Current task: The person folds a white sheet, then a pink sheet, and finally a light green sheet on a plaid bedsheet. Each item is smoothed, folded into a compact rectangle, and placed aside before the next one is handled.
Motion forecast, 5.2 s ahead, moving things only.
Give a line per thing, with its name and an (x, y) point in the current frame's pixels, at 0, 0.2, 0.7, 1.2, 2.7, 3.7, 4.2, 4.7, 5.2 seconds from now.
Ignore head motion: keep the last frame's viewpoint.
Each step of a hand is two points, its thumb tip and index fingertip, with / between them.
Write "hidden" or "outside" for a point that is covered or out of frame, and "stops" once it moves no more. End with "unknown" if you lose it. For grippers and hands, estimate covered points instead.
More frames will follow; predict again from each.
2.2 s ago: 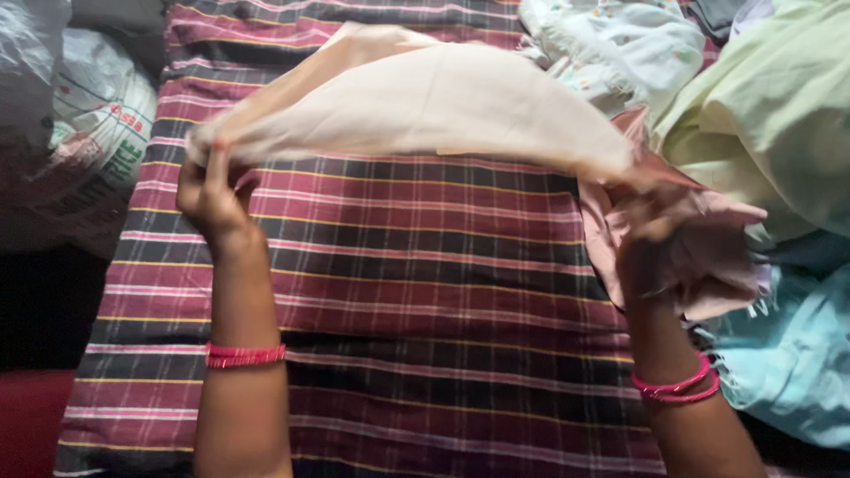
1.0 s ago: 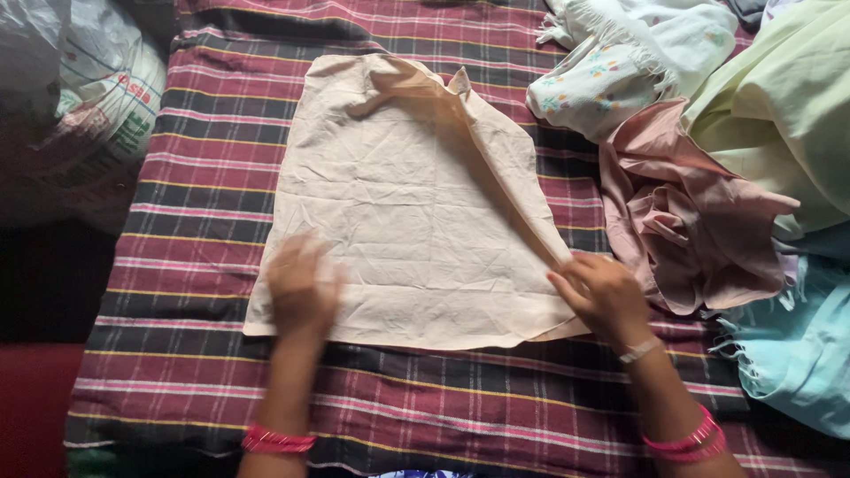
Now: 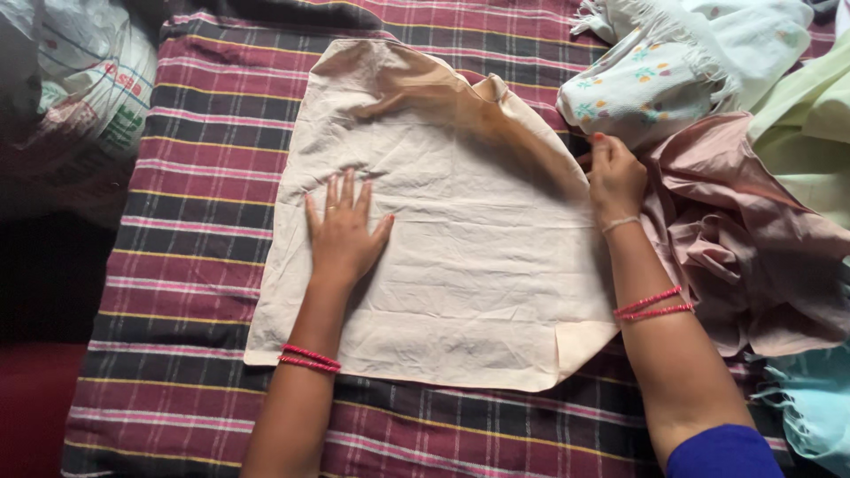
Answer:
cream-white cloth: (432, 226) (431, 221) (421, 213) (430, 213) (441, 214) (446, 218) (426, 222) (415, 283) (422, 277)
left hand: (392, 218)/(368, 180) (412, 208)/(405, 169) (476, 228)/(472, 191) (580, 345)/(579, 281) (353, 218)/(319, 187) (278, 313)/(271, 308) (259, 296)/(269, 286) (230, 377)/(238, 371) (291, 292)/(298, 280)
right hand: (591, 140)/(591, 145) (547, 142)/(563, 138) (585, 109)/(592, 83) (585, 131)/(592, 96) (562, 221)/(586, 190) (601, 353)/(590, 308) (583, 328)/(582, 307) (578, 388)/(569, 366) (450, 298)/(451, 252)

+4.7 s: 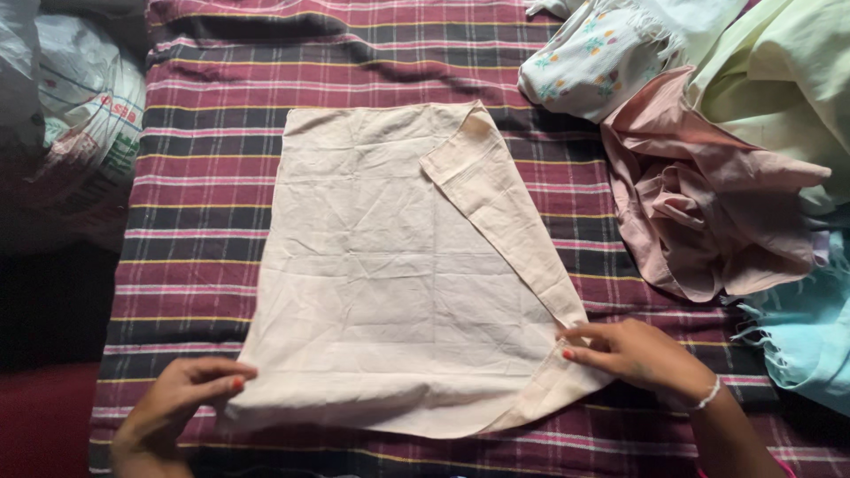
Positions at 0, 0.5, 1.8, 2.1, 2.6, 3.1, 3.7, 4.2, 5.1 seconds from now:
cream-white cloth: (405, 272) (410, 265) (433, 245) (436, 237) (443, 194) (444, 168) (440, 165) (436, 171) (431, 178)
left hand: (239, 381)/(247, 375) (287, 293)/(293, 282) (295, 264)/(300, 263) (297, 239)/(294, 235) (276, 166)/(277, 165) (279, 132)/(281, 134) (312, 132)/(289, 112) (453, 215)/(434, 173) (298, 213)/(253, 193)
right hand: (570, 355)/(563, 336) (436, 282)/(433, 237) (554, 364)/(550, 335) (570, 307)/(564, 300) (610, 131)/(619, 126) (595, 75)/(609, 75) (567, 102)/(589, 83) (458, 212)/(463, 166) (561, 215)/(589, 171)

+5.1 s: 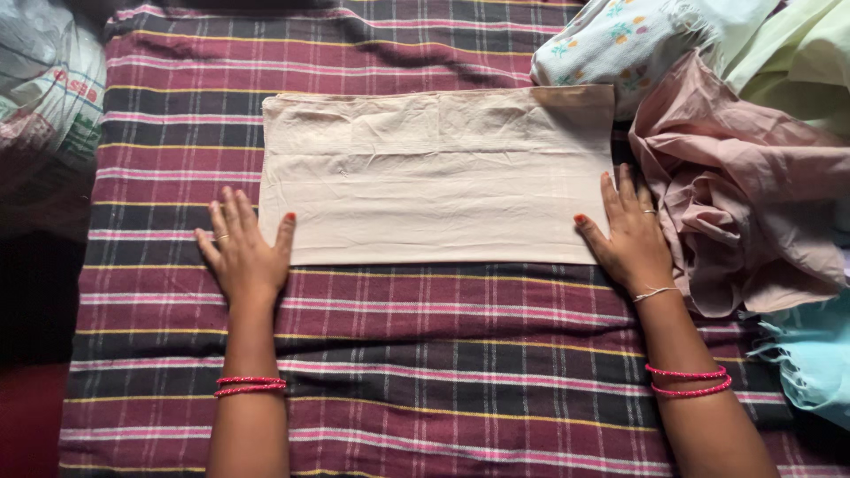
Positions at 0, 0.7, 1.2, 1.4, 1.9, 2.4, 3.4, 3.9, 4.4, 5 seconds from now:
cream-white cloth: (438, 178) (441, 173) (439, 173) (440, 172) (441, 193) (452, 241) (448, 236) stops
left hand: (292, 214)/(239, 191) (280, 246)/(260, 257) (263, 248)/(261, 248) (262, 246)/(261, 248) (256, 270)/(249, 279) (320, 288)/(298, 261) (331, 211)/(291, 179) (284, 234)/(266, 241) (284, 239)/(268, 242) (272, 233)/(268, 243)
right hand: (576, 221)/(606, 173) (618, 246)/(636, 232) (613, 249)/(626, 254) (624, 244)/(631, 246) (633, 268)/(638, 251) (608, 292)/(618, 278) (556, 238)/(586, 190) (621, 234)/(635, 217) (600, 251)/(651, 200) (615, 237)/(642, 192)

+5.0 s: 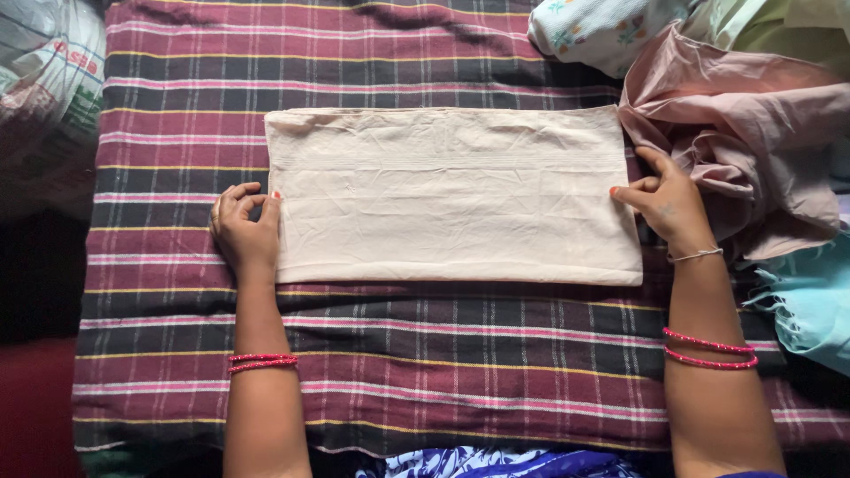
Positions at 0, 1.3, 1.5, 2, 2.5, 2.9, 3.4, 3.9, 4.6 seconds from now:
cream-white cloth: (449, 197) (440, 176) (440, 178) (440, 188) (446, 188) (443, 184) (441, 187) (444, 191) (450, 189)
left hand: (275, 198)/(271, 208) (267, 225)/(259, 226) (270, 222)/(259, 230) (267, 218)/(258, 232) (281, 189)/(270, 192) (324, 190)/(306, 168) (446, 212)/(440, 170) (388, 190)/(374, 149) (305, 163)/(288, 133)
right hand: (612, 197)/(639, 153) (618, 203)/(620, 182) (613, 204)/(619, 185) (616, 208)/(624, 189) (614, 198)/(624, 174) (605, 187)/(617, 169) (454, 212)/(448, 172) (517, 193)/(534, 143) (592, 164)/(591, 139)

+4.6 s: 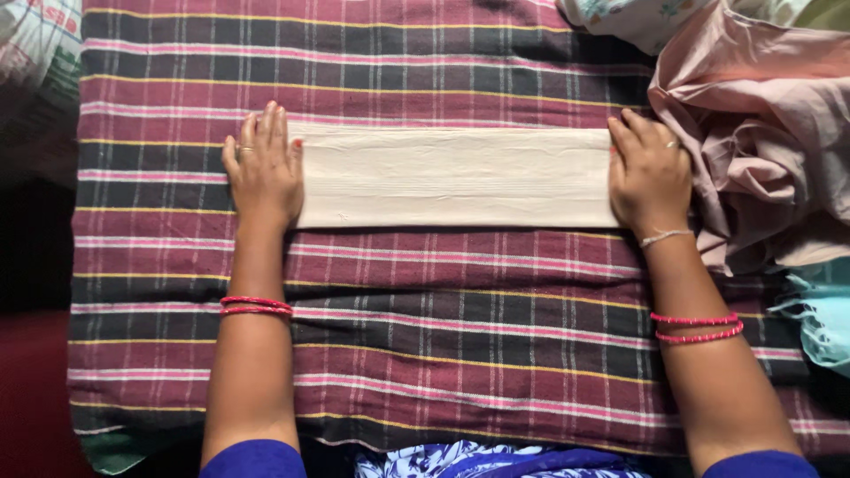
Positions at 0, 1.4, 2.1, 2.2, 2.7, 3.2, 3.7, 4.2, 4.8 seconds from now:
cream-white cloth: (454, 177) (446, 167) (447, 167) (446, 169) (445, 172) (439, 167) (439, 162) (445, 163) (510, 161)
left hand: (298, 144)/(278, 109) (246, 172)/(255, 174) (278, 178)/(281, 161) (271, 178)/(274, 163) (298, 173)/(298, 160) (439, 182)/(442, 146) (329, 153)/(274, 120) (294, 146)/(270, 144) (548, 149)/(538, 133)
right hand: (610, 154)/(611, 126) (633, 224)/(631, 219) (632, 225)/(632, 222) (633, 225)/(631, 223) (598, 202)/(607, 205) (447, 198)/(445, 154) (510, 181)/(530, 132) (586, 172)/(590, 152) (628, 163)/(617, 150)

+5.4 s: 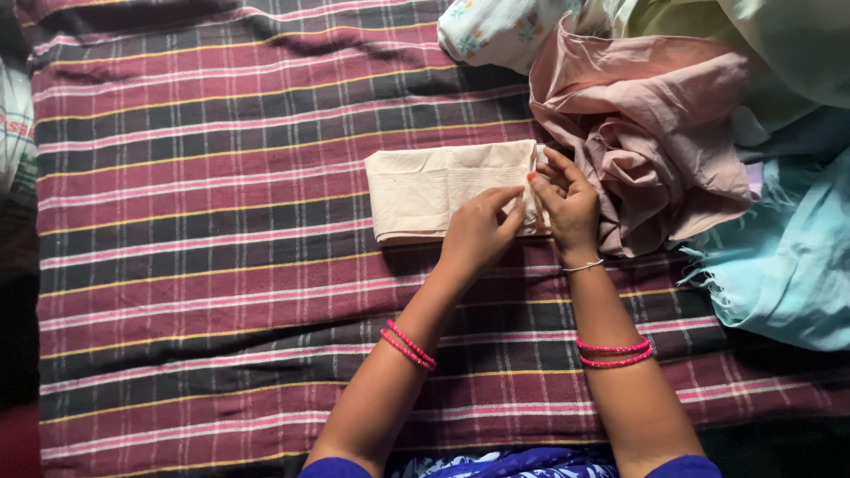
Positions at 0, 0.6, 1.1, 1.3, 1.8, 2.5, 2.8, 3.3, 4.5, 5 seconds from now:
cream-white cloth: (458, 190) (460, 191) (458, 192) (458, 192) (458, 193) (455, 194) (455, 193) (450, 198) (427, 189) (426, 197)
left hand: (522, 209)/(519, 191) (454, 233)/(453, 202) (409, 247)/(382, 193) (400, 237)/(384, 182) (380, 235)/(387, 197) (426, 209)/(414, 172) (448, 206)/(429, 162) (406, 192)/(358, 159) (347, 239)/(351, 240) (356, 259)/(352, 258)
right hand: (533, 177)/(545, 149) (538, 184)/(544, 163) (537, 183)/(543, 163) (537, 183)/(543, 163) (538, 182)/(545, 163) (478, 200)/(473, 171) (457, 207)/(457, 163) (471, 195)/(483, 151) (525, 208)/(520, 203) (498, 224)/(505, 214)

